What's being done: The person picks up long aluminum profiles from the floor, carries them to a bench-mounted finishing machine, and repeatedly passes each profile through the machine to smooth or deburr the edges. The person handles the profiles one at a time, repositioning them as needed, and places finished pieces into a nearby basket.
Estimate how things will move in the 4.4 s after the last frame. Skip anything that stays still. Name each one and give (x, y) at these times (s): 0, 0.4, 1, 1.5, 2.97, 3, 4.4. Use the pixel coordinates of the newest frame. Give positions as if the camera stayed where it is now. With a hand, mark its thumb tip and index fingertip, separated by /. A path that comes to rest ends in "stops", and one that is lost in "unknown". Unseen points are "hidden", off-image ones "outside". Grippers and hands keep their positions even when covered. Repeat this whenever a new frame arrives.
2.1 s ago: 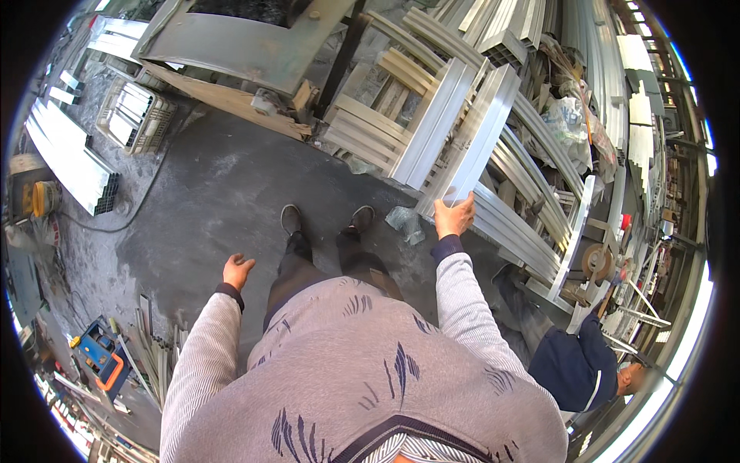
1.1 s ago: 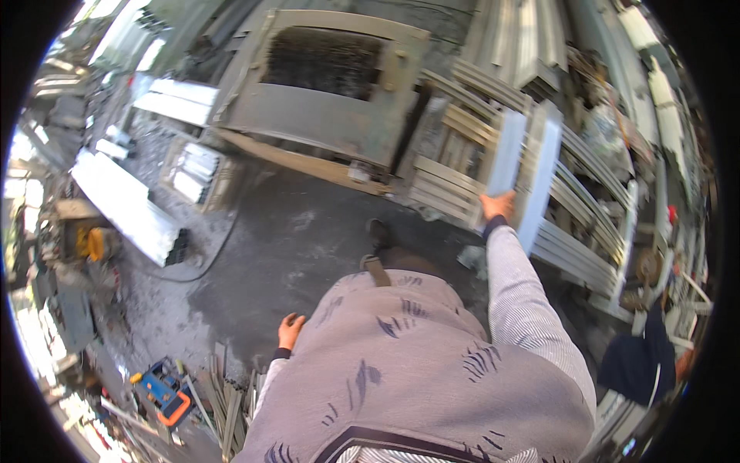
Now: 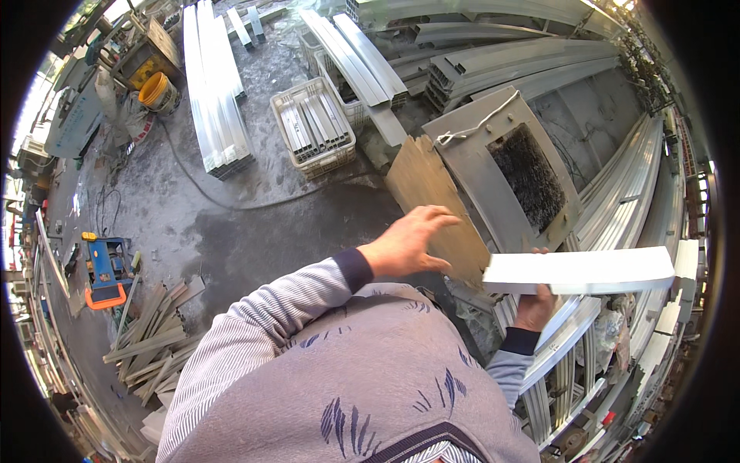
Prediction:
short aluminum profile: (580, 271) (526, 221) (484, 170) (257, 223) (290, 201) (294, 195) (517, 178)
left hand: (442, 265)/(455, 220) (417, 270)/(427, 207) (378, 232)/(375, 184) (258, 251)/(249, 237) (288, 256)/(265, 248) (292, 252)/(268, 243) (462, 235)/(454, 225)
right hand: (540, 284)/(550, 254) (464, 250)/(484, 204) (424, 215)/(435, 178) (456, 293)/(463, 289) (478, 280)/(476, 280) (476, 278)/(474, 277) (478, 193)/(510, 205)

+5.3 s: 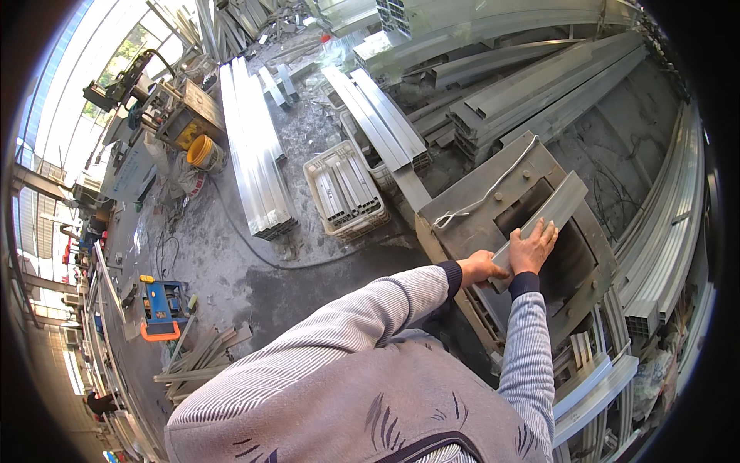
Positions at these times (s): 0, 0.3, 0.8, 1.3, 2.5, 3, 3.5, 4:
short aluminum profile: (541, 225) (519, 251) (485, 270) (529, 226) (488, 264) (479, 266) (547, 226) (537, 228)
left hand: (507, 277)/(501, 273) (477, 302)/(476, 297) (430, 318)/(434, 315) (482, 279)/(479, 274) (439, 312)/(436, 307) (433, 312)/(446, 320) (523, 274)/(509, 243) (502, 287)/(492, 251)
right hand: (520, 231)/(543, 219) (494, 258)/(522, 245) (448, 277)/(480, 266) (495, 235)/(524, 223) (457, 270)/(487, 259) (469, 279)/(504, 261) (528, 222)/(552, 205) (519, 228)/(545, 213)

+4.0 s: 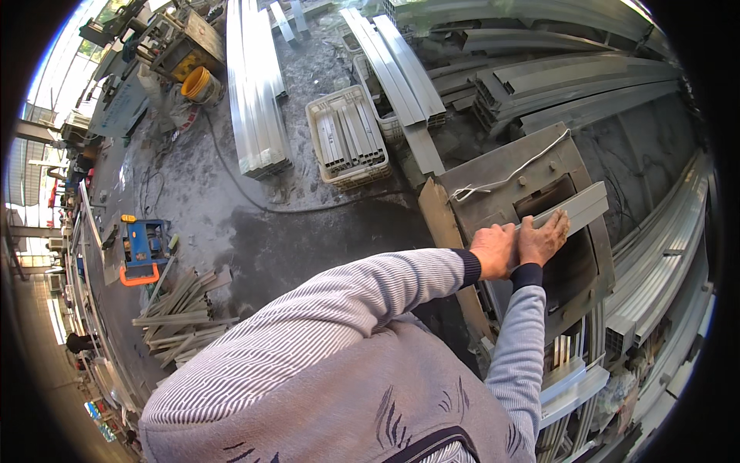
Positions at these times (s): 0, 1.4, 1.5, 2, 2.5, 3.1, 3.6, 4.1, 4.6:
short aluminum profile: (553, 222) (574, 206) (575, 208) (537, 222) (506, 240) (468, 272) (458, 279) (485, 266) (557, 227)
left hand: (508, 275)/(505, 234) (552, 254)/(546, 212) (550, 258)/(544, 215) (473, 280)/(467, 236) (433, 294)/(431, 252) (398, 313)/(398, 275) (399, 304)/(400, 278) (420, 313)/(419, 304) (509, 262)/(504, 265)
right hand: (534, 217)/(561, 209) (565, 198)/(584, 193) (563, 200)/(583, 194) (497, 220)/(530, 210) (461, 239)/(498, 230) (430, 267)/(467, 259) (450, 281)/(450, 275) (451, 270)/(472, 275) (533, 221)/(561, 217)

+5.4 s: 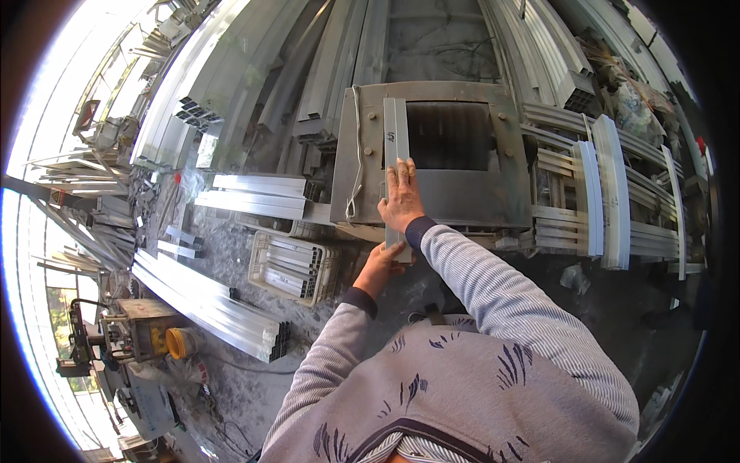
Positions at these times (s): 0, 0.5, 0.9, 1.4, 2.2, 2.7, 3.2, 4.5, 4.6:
short aluminum profile: (398, 174) (407, 221) (408, 136) (409, 139) (407, 218) (407, 136) (399, 130) (399, 113) (400, 110)
left hand: (401, 242)/(406, 245) (408, 293)/(412, 291) (410, 204)/(413, 209) (414, 207)/(419, 214) (404, 291)/(413, 290) (418, 205)/(395, 199) (414, 199)/(386, 190) (414, 182)/(384, 169) (415, 173)/(383, 163)
right hand: (384, 199)/(392, 168) (393, 252)/(401, 219) (396, 163)/(403, 133) (399, 167)/(404, 138) (396, 246)/(403, 211) (395, 169)/(398, 135) (385, 164)/(389, 133) (384, 148)/(390, 116) (384, 141)/(390, 111)

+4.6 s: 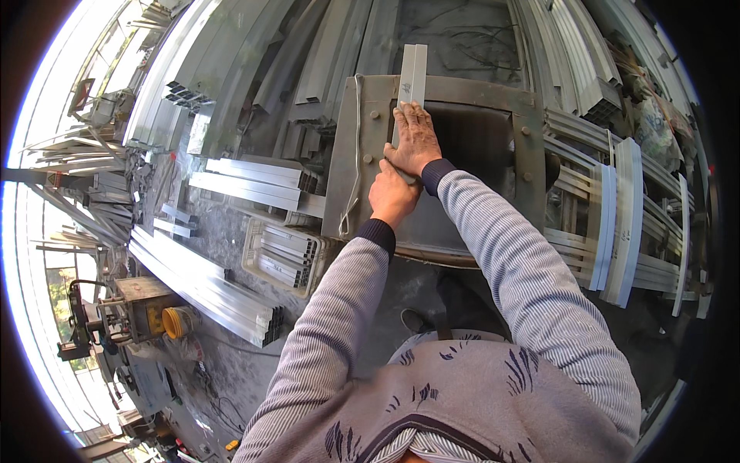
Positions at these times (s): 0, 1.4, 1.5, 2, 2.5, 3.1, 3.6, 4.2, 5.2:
short aluminum profile: (409, 111) (396, 268) (395, 276) (421, 207) (434, 140) (415, 207) (416, 251) (425, 131) (422, 217)
left hand: (420, 186)/(385, 171) (386, 334)/(365, 319) (374, 340)/(357, 322) (429, 279)/(403, 258) (448, 201)/(446, 200) (421, 277)/(424, 270) (417, 314)/(417, 305) (433, 185)/(434, 187) (426, 283)/(428, 274)
right hand: (388, 146)/(397, 111) (404, 291)/(382, 265) (409, 286)/(380, 268) (412, 213)/(433, 182) (421, 126)/(440, 102) (400, 199)/(420, 168) (399, 245)/(421, 213) (411, 114)/(431, 92) (407, 204)/(427, 171)

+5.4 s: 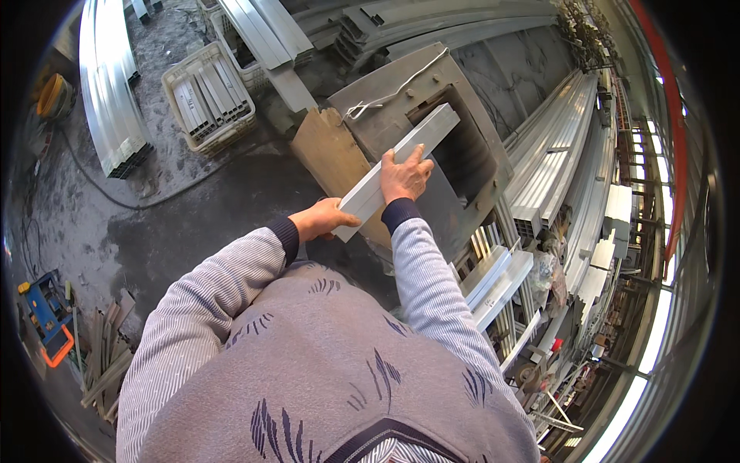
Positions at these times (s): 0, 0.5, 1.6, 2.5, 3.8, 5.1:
short aluminum profile: (397, 170) (414, 177) (429, 140) (437, 121) (401, 142) (447, 118)
left hand: (360, 222)/(355, 216) (379, 229)/(381, 224) (381, 202)/(367, 175) (384, 176)/(373, 148) (340, 210)/(326, 179) (420, 170)/(410, 140)
right hand: (390, 152)/(424, 147) (427, 168)/(428, 152) (403, 141)/(433, 128) (410, 118)/(440, 110) (368, 146)/(402, 132) (437, 117)/(459, 108)

